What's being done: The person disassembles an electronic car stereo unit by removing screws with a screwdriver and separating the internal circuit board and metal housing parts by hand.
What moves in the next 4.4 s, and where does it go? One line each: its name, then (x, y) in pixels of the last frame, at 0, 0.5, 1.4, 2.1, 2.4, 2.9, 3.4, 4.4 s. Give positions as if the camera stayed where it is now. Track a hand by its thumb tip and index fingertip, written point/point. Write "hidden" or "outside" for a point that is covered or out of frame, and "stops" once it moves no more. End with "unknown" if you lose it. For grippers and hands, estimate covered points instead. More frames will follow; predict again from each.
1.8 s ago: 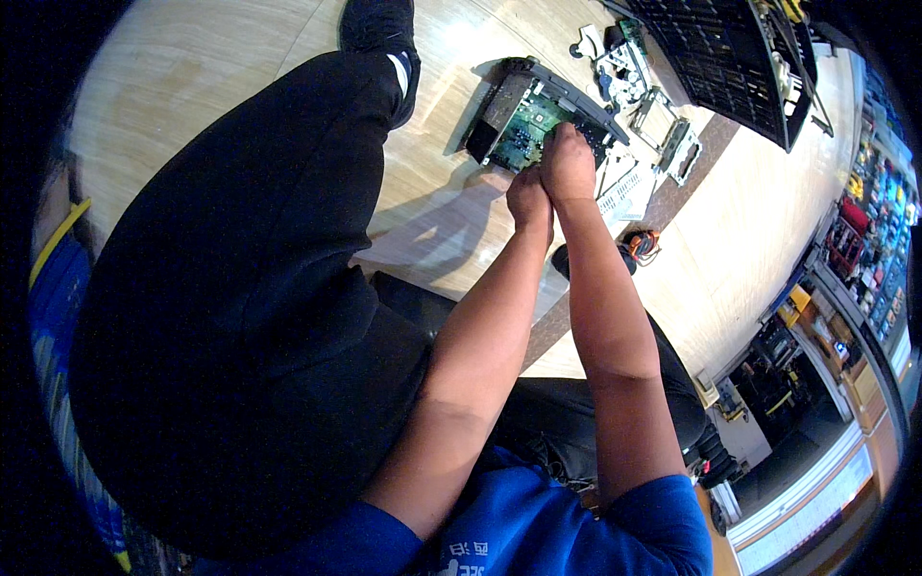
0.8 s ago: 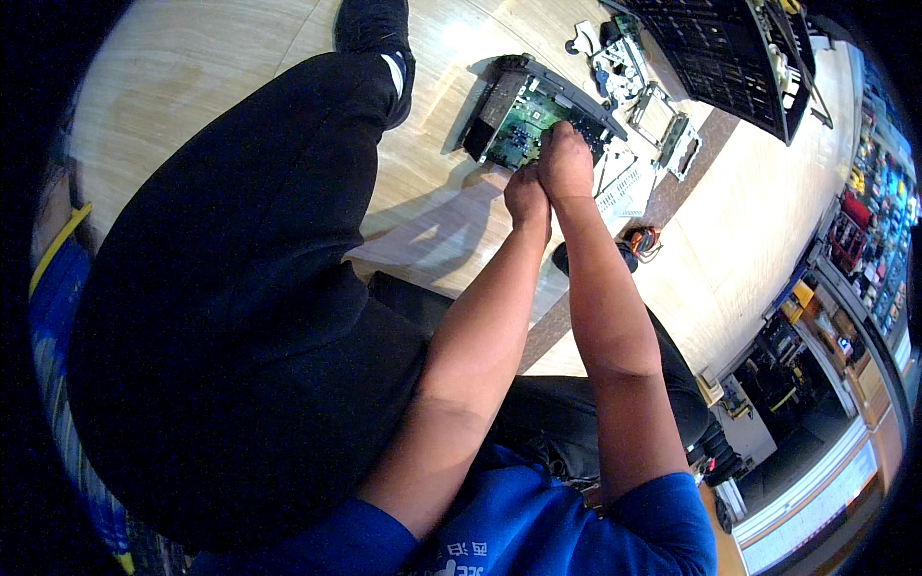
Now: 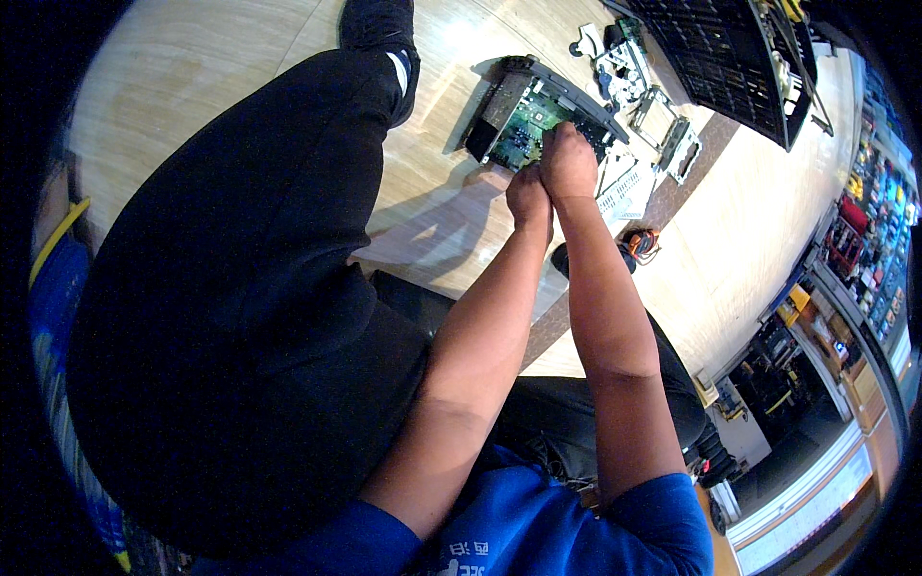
left hand: (530, 166)/(546, 167) (534, 166)/(549, 170) (536, 163)/(550, 170) (535, 165)/(548, 167) (533, 168)/(547, 168) (533, 167)/(543, 165) (532, 170)/(542, 166) (518, 162)/(461, 157)

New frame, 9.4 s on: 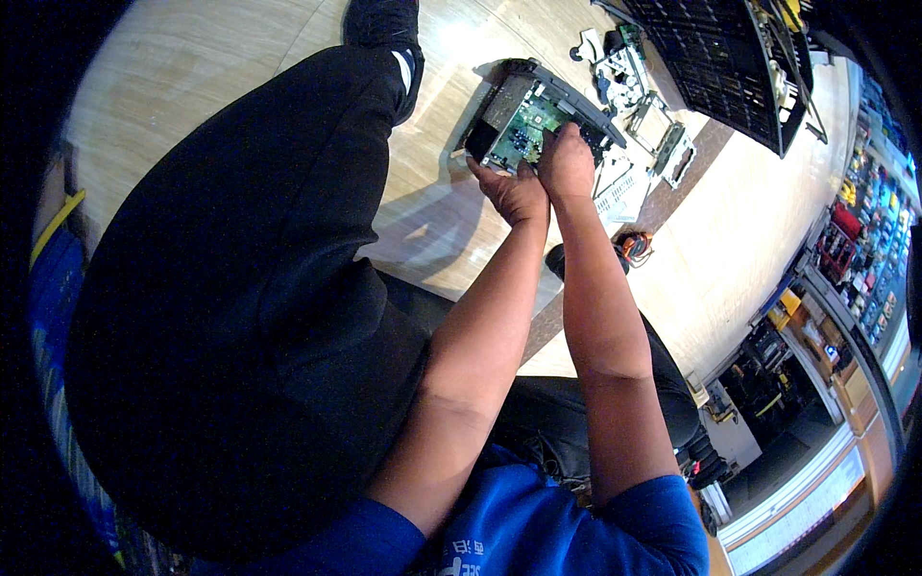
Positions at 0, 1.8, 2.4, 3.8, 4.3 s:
right hand: (551, 137)/(563, 139) (531, 162)/(554, 132) (544, 139)/(550, 136) stops

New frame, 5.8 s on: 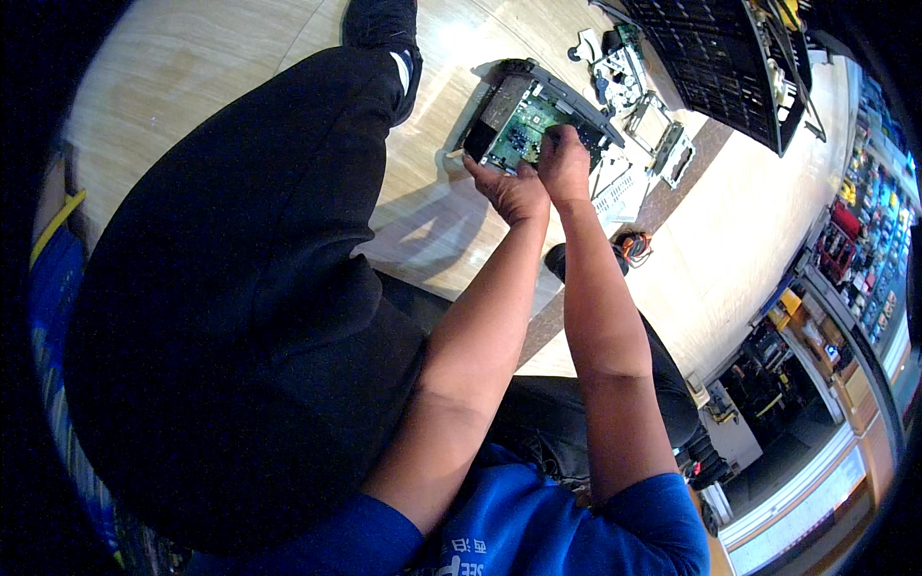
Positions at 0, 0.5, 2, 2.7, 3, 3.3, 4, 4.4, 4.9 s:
left hand: (521, 164)/(459, 156) (525, 161)/(503, 153) (522, 162)/(522, 159) stops

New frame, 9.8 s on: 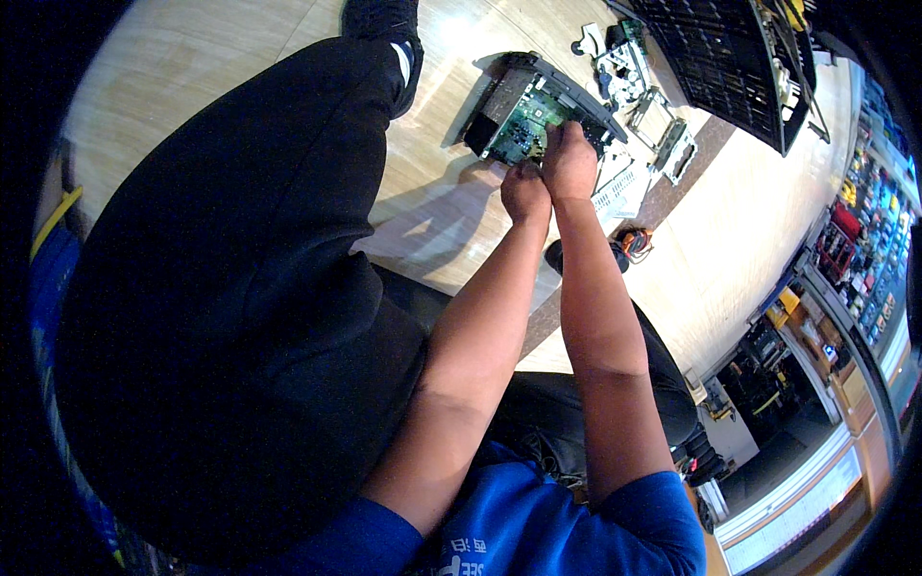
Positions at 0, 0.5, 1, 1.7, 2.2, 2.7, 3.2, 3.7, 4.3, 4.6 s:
right hand: (548, 129)/(565, 133) (550, 132)/(566, 132) (549, 128)/(566, 126) (543, 126)/(559, 126) (554, 140)/(565, 137) (550, 124)/(566, 129) (552, 132)/(565, 137) (543, 128)/(558, 132) (531, 119)/(546, 124) (561, 139)/(566, 144)

